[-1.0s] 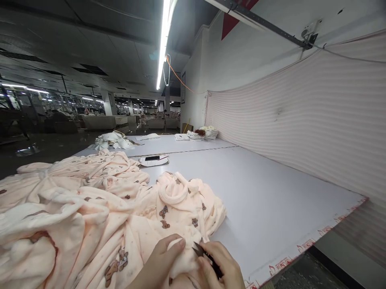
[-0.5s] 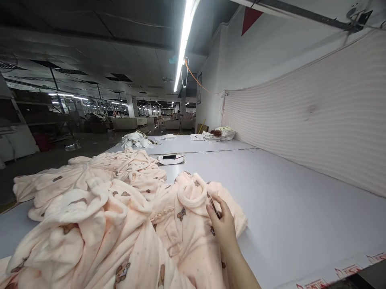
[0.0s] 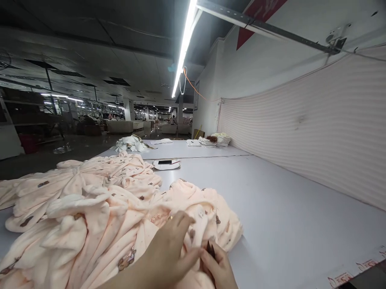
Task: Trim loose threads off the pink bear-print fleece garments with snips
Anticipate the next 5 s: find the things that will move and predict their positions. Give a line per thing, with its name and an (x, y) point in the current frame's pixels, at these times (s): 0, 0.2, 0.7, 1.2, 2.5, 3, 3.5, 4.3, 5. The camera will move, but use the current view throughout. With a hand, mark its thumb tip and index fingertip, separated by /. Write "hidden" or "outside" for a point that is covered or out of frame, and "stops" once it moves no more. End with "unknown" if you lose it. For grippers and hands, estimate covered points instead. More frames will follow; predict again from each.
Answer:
black thread snips: (211, 251) (232, 246) (231, 222) (225, 235) (219, 284) (225, 220) (235, 222) (237, 235) (244, 242)
pink bear-print fleece garment: (196, 225) (201, 226) (195, 222) (195, 229) (197, 238) (196, 229) (196, 230) (200, 227) (195, 235)
left hand: (197, 254)/(198, 236) (197, 251)/(204, 242) (205, 277)/(206, 261) (197, 247)/(201, 246) (197, 228)/(194, 222) (202, 274)/(209, 257) (207, 271)/(214, 269) (212, 239)/(215, 239) unknown
right hand: (202, 249)/(199, 252) (220, 242)/(217, 246) (221, 219)/(222, 219) (217, 232)/(218, 230) (214, 282)/(212, 273) (222, 218)/(222, 214) (226, 217)/(228, 227) (227, 227)/(224, 230) (235, 235)/(234, 231)

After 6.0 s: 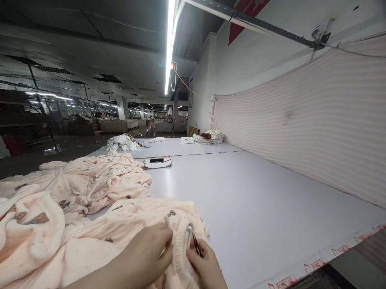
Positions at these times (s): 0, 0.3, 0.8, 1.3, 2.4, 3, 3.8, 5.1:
black thread snips: (197, 246) (196, 253) (194, 252) (185, 255) (180, 242) (186, 238) (195, 218) (178, 246)
pink bear-print fleece garment: (160, 237) (158, 237) (147, 236) (147, 236) (145, 236) (144, 235) (144, 238) (133, 238)
left hand: (174, 244)/(168, 253) (169, 244)/(170, 239) (166, 253)/(172, 244) (159, 243)/(169, 242) (156, 261)/(171, 244) (153, 259)/(165, 251) (141, 233)/(144, 238) (150, 242)/(158, 240)
right hand: (185, 249)/(184, 245) (187, 249)/(186, 251) (184, 242)/(183, 241) (178, 255)/(178, 244) (169, 248)/(171, 229) (178, 233)/(178, 240) (186, 214)/(185, 223) (171, 242)/(168, 233)

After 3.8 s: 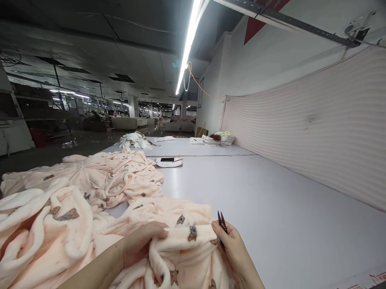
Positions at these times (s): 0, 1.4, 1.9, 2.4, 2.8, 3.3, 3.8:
black thread snips: (223, 225) (206, 253) (204, 260) (202, 269) (198, 265) (201, 281) outside
pink bear-print fleece garment: (172, 241) (161, 240) (172, 242) (174, 240) (175, 239) (175, 247) (175, 255)
left hand: (169, 235)/(171, 241) (180, 247)/(186, 245) (178, 247)/(170, 238) (184, 255)/(180, 247) (178, 252)/(179, 243) unknown
right hand: (213, 220)/(210, 229) (199, 248)/(195, 238) unknown

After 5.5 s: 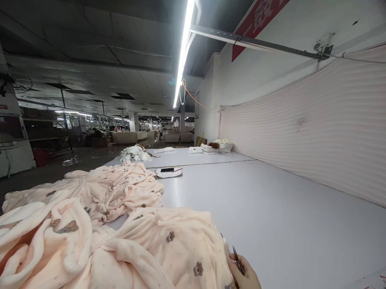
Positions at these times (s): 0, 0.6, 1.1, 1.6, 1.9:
black thread snips: (238, 262) (230, 286) (223, 282) (216, 276) (231, 273)
pink bear-print fleece garment: (175, 247) (179, 256) (177, 252) stops
right hand: (227, 255)/(227, 258) (221, 277)/(217, 265) (213, 271)/(210, 258) (208, 270)/(207, 266) (218, 262)/(214, 269)

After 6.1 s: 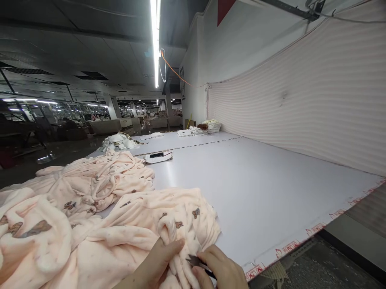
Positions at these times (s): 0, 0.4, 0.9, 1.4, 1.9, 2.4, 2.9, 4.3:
black thread snips: hidden (214, 252) (213, 217) (204, 237) (213, 221) (208, 240) (206, 233) hidden
pink bear-print fleece garment: hidden (160, 230) (166, 227) (166, 223) (169, 224) (169, 224) (168, 224) (163, 219)

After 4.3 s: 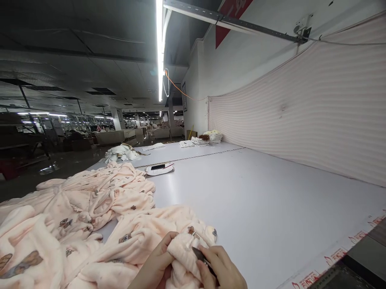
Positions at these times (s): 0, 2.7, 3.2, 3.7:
black thread snips: hidden hidden (224, 232) (215, 255)
pink bear-print fleece garment: (163, 245) (165, 252) stops
left hand: (186, 248)/(184, 241) (197, 271)/(194, 255) unknown

